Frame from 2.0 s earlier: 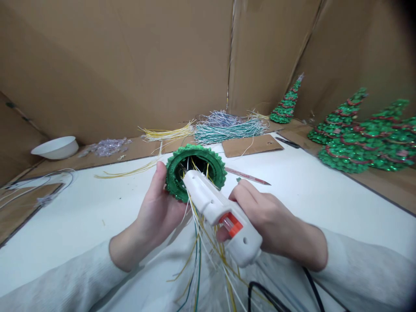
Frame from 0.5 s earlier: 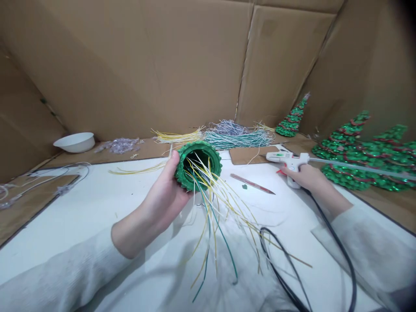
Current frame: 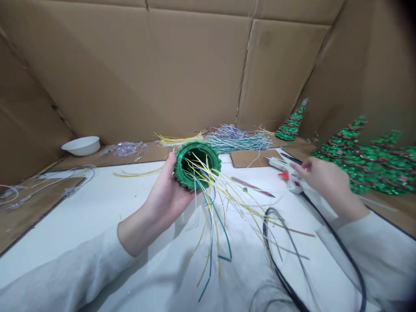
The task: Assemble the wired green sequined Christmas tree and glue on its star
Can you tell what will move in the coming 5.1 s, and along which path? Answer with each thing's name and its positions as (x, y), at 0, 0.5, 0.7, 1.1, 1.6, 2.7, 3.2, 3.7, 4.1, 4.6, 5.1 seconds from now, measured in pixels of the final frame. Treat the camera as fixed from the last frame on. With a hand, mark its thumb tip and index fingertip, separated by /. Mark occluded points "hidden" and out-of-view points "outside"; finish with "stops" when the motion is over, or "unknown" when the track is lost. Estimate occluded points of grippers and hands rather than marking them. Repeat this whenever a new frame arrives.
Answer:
green sequined Christmas tree with wires: (197, 166) (202, 175) (203, 175) stops
left hand: (175, 154)/(196, 154) (184, 165)/(202, 160) (186, 167)/(203, 162) (184, 168)/(201, 162) (183, 170)/(201, 165) (179, 176)/(205, 178) (178, 176)/(205, 178) unknown
right hand: (292, 164)/(304, 173) (205, 185)/(198, 173) (198, 185)/(195, 171) (200, 181)/(193, 174) (200, 185)/(191, 175) (192, 186)/(185, 177) (194, 187)/(188, 178) (194, 187)/(189, 179) (197, 186)/(192, 183) (200, 181)/(199, 188) (200, 184)/(195, 188)

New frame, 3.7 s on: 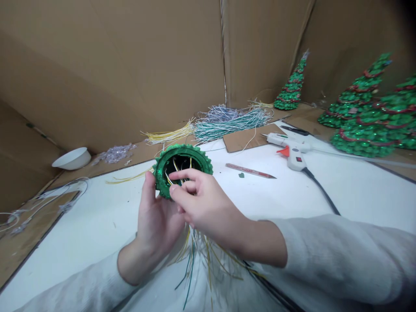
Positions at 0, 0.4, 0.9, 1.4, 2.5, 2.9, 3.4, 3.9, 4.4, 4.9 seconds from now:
right hand: (168, 189)/(166, 180) (173, 187)/(168, 184) (177, 180)/(178, 187) (178, 183)/(174, 188) (183, 177)/(182, 180) (186, 176)/(182, 179) (184, 175)/(182, 180) (183, 181)/(180, 184) (182, 182)/(178, 184) (181, 184)/(176, 183)

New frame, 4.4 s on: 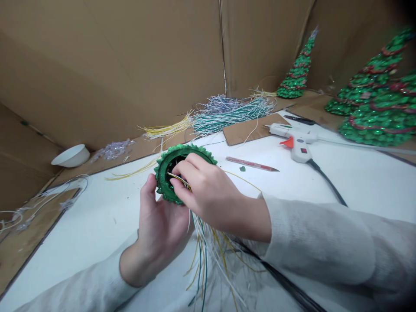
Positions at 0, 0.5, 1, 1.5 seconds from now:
green sequined Christmas tree with wires: (182, 171) (181, 171) (166, 161) (161, 159)
left hand: (153, 175)/(173, 167) (152, 174)/(171, 166) (130, 161)/(167, 149) (124, 160)/(162, 146)
right hand: (177, 178)/(174, 180) (176, 179)/(172, 179) (198, 115)/(196, 119) (189, 128)/(189, 141)

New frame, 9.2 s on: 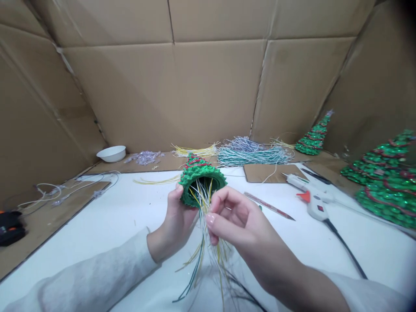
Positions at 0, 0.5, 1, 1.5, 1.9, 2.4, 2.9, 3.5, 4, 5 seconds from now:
green sequined Christmas tree with wires: hidden hidden (199, 181) (197, 180) (200, 182) (206, 185) (202, 186) (214, 201) (211, 200) (236, 158)
right hand: (204, 220)/(214, 215) (202, 229)/(210, 217) (203, 220)/(205, 211) (240, 160)/(244, 166) (234, 170)/(240, 176) (226, 178)/(227, 188) (228, 174)/(234, 184) (224, 153)/(217, 170) (208, 155)/(206, 166) (245, 99)/(246, 118)

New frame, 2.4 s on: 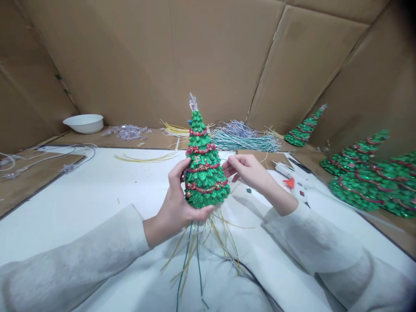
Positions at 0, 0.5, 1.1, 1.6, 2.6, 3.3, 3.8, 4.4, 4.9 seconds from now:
green sequined Christmas tree with wires: (203, 165) (199, 165) (212, 182) (209, 180) (243, 136) (224, 129) (224, 135) (214, 146) (213, 145)
left hand: (214, 209)/(189, 160) (213, 212)/(184, 153) (214, 237)/(196, 163) (211, 234)/(195, 163) (196, 175)/(201, 168) (211, 181)/(217, 168) (189, 165)/(204, 165) (178, 166)/(192, 163) (175, 160)/(191, 155)
right hand: (223, 160)/(223, 170) (226, 155)/(231, 166) (228, 131)/(215, 150) (210, 131)/(205, 144) (271, 58)/(262, 90) (218, 50)/(224, 63) (221, 52)/(241, 79) (219, 80)/(241, 92) (223, 62)/(254, 95)

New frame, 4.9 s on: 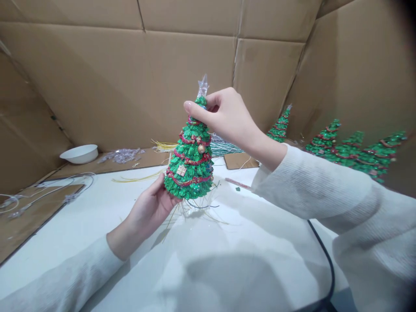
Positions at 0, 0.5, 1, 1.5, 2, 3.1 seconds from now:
green sequined Christmas tree with wires: (192, 156) (191, 153) (189, 146) (193, 156) (186, 161) (260, 92)
left hand: (166, 173)/(178, 167) (181, 184)/(184, 179) (174, 178)/(181, 175) (173, 173)/(182, 170) (164, 172)/(172, 168) (227, 109)/(256, 129)
right hand: (183, 104)/(210, 119) (183, 102)/(207, 123) (177, 93)/(209, 105) (183, 113)/(205, 119) (177, 109)/(198, 120) (304, 24)/(313, 45)

